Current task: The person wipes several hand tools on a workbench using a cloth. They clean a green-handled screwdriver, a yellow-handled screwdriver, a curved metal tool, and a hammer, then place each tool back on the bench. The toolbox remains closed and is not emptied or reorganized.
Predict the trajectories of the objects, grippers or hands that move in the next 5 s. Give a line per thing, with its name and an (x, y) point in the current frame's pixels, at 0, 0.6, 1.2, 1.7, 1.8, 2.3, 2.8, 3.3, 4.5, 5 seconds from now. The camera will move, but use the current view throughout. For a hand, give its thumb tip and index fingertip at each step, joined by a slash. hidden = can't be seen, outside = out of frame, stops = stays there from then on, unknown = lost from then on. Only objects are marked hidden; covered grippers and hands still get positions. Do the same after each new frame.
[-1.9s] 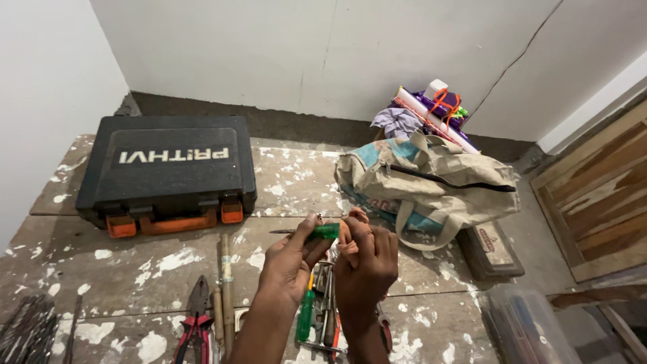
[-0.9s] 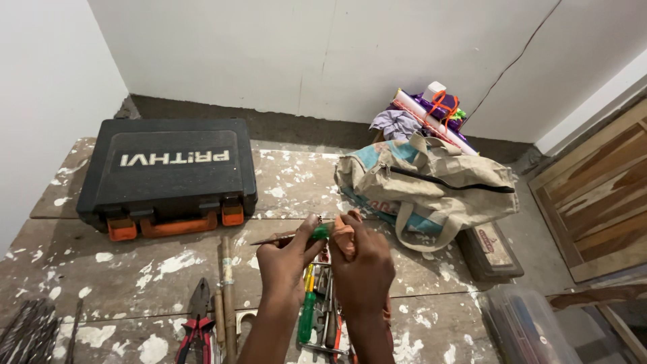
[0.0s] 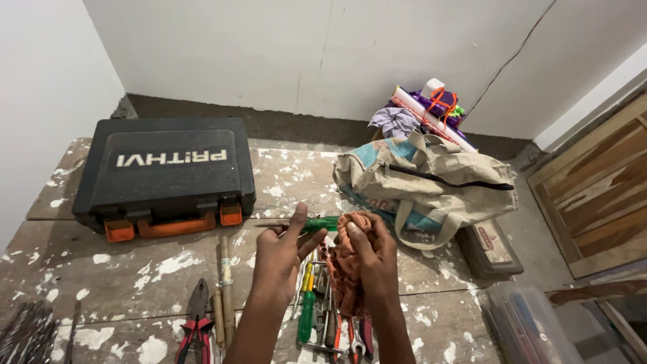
small green-handled screwdriver: (301, 222) (289, 232) (265, 247) (226, 284) (223, 293) (211, 318) (212, 321) (210, 325) (219, 321) (219, 321)
orange cloth: (347, 263) (318, 293) (289, 304) (254, 335) (251, 339) outside outside outside (344, 307) (362, 314)
left hand: (299, 208)/(305, 226) (288, 213)/(294, 219) (264, 255)/(262, 227) (211, 316)/(214, 294) (212, 324)/(217, 302) (207, 356)/(204, 335) (212, 353)/(204, 340) (214, 360)/(204, 346) (310, 288)/(305, 280) (333, 323)/(321, 311)
right hand: (354, 227)/(348, 219) (301, 250)/(295, 249) (268, 265)/(266, 269) (228, 301)/(231, 304) (227, 307)/(229, 310) (212, 334)/(220, 339) (216, 333)/(226, 332) (217, 348)/(216, 325) (345, 260)/(341, 262) (366, 272)/(361, 270)

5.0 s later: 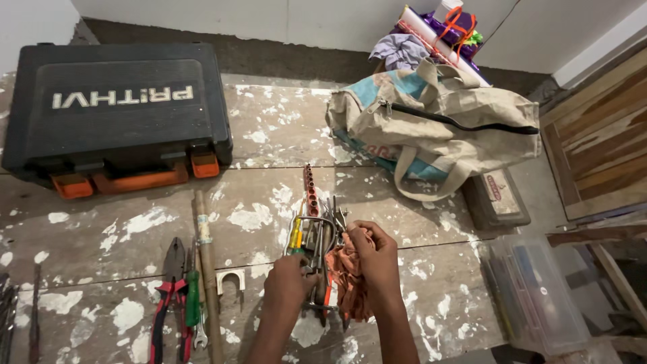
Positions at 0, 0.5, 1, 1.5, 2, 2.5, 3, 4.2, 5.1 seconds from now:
green screwdriver with yellow sleeve: (294, 249) (297, 252) (299, 248) (301, 221) (302, 193) (325, 212) (328, 230) (328, 211) (316, 205)
orange cloth: (348, 275) (349, 276) (345, 274) (334, 271) (341, 238) (345, 234) (361, 236) (362, 221) (351, 231)
left hand: (318, 280)/(305, 267) (303, 276)/(286, 269) (306, 262)/(291, 273) (298, 232)/(297, 248) (298, 229)/(304, 217) (317, 226)/(321, 240) (321, 227)/(303, 264) (317, 215)/(319, 251) (313, 218)/(308, 215)
right hand: (354, 229)/(349, 227) (353, 230)/(348, 229) (346, 225)/(340, 225) (337, 216)/(328, 217) (381, 197)/(352, 200) (362, 205)/(360, 182) (389, 195)/(380, 183) (417, 178)/(379, 166) (371, 176)/(362, 176)

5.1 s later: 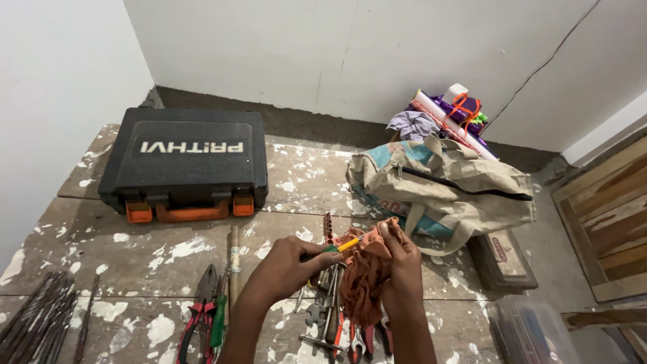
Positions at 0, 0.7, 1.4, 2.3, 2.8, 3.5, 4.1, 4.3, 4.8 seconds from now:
green screwdriver with yellow sleeve: (339, 249) (340, 230) (355, 239) (358, 245) (359, 245) (366, 240) (355, 237) (351, 235) (355, 256)
orange cloth: (367, 272) (369, 262) (378, 266) (362, 269) (368, 272) (371, 273) (364, 260) (370, 256) (379, 247)
left hand: (336, 257)/(332, 255) (331, 228)/(333, 257) (350, 248)/(348, 244) (351, 250)/(349, 252) (351, 246)/(354, 257) (361, 245)/(357, 258) (351, 241)/(346, 259) (346, 238)/(340, 262) (354, 249)/(352, 264)
right hand: (385, 227)/(378, 227) (386, 225)/(379, 211) (398, 220)/(383, 228) (382, 231)/(360, 235) (388, 226)/(368, 234) (396, 218)/(379, 227) (380, 215)/(373, 237) (403, 217)/(393, 215) (401, 229)/(406, 214)

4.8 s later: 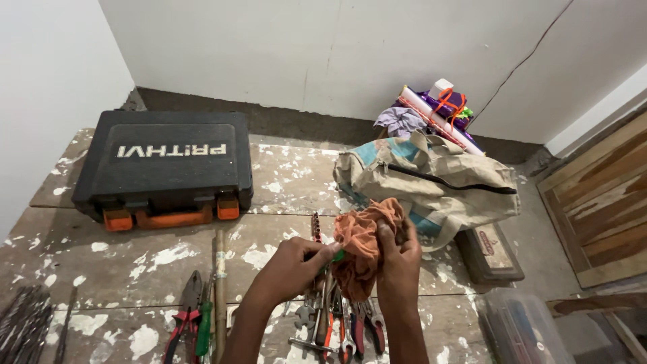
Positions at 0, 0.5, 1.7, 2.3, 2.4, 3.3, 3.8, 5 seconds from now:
green screwdriver with yellow sleeve: (339, 254) (344, 259) (338, 249) (326, 235) (322, 222) (339, 229) (338, 220) (341, 222)
orange cloth: (363, 245) (372, 249) (368, 246) (396, 249) (392, 250) (364, 249) (347, 247) (365, 242)
left hand: (338, 247)/(336, 263) (327, 247)/(330, 293) (333, 252)/(327, 271) (319, 239)/(315, 262) (314, 225)/(318, 251) (335, 234)/(335, 247) (330, 225)/(338, 218) (329, 214)/(337, 239)
right hand: (383, 226)/(389, 211) (389, 241)/(385, 224) (388, 227)/(379, 218) (420, 229)/(415, 223) (420, 229)/(411, 224) (371, 223)/(365, 216) (350, 227)/(358, 209) (377, 222)/(374, 204)

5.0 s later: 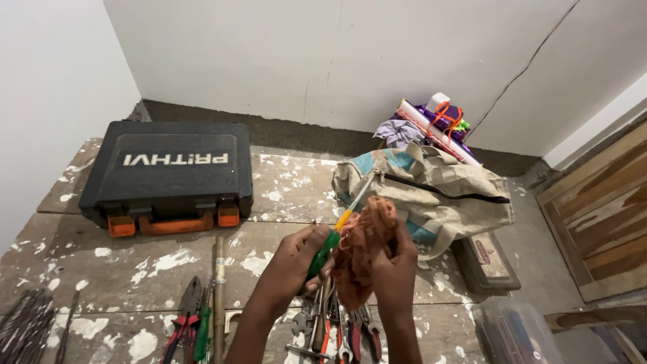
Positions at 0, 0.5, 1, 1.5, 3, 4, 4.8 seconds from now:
green screwdriver with yellow sleeve: (337, 231) (349, 260) (342, 236) (327, 230) (327, 217) (316, 216) (298, 215)
orange cloth: (361, 251) (350, 262) (347, 272) (332, 241) (346, 237) (332, 272) (321, 268)
left hand: (325, 223)/(333, 248) (337, 252)/(334, 281) (344, 249)/(329, 239) (321, 241)/(315, 246) (313, 217)/(336, 226) (298, 217)/(330, 224) (291, 219)/(325, 231)
right hand: (372, 231)/(370, 214) (362, 252)/(348, 240) (352, 231)/(344, 237) (333, 243)/(323, 216) (351, 234)/(346, 215) (316, 249)/(323, 252) (305, 283)/(304, 251)

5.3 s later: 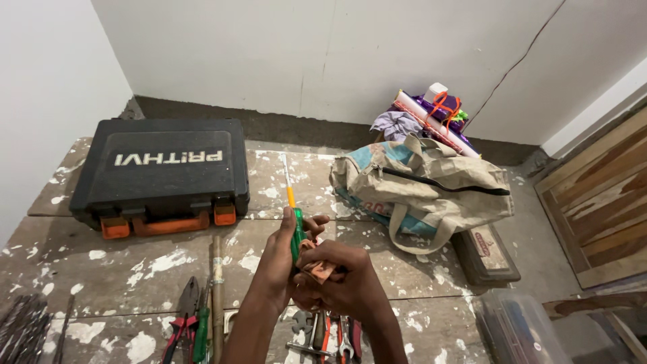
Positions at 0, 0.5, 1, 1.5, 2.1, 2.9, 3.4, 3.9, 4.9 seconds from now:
green screwdriver with yellow sleeve: (294, 209) (293, 203) (307, 210) (309, 212) (306, 214) (313, 217) (305, 215) (309, 211) (313, 208)
orange cloth: (316, 272) (327, 276) (329, 278) (329, 282) (337, 266) (340, 280) (341, 257) (324, 264) (340, 249)
left hand: (282, 209)/(311, 232) (280, 208)/(326, 217) (295, 213)/(328, 214) (309, 220)/(322, 215) (309, 229)/(324, 221) (324, 233)/(333, 226) (314, 233)/(319, 216) (314, 230)/(329, 215) (310, 221)/(330, 215)
right hand: (301, 279)/(304, 262) (328, 241)/(315, 226) (317, 257)/(313, 243) (319, 259)/(314, 260) (317, 264)/(323, 235) (319, 261)/(327, 268) (330, 247)/(329, 227) (317, 252)/(316, 236) (318, 252)/(329, 214)

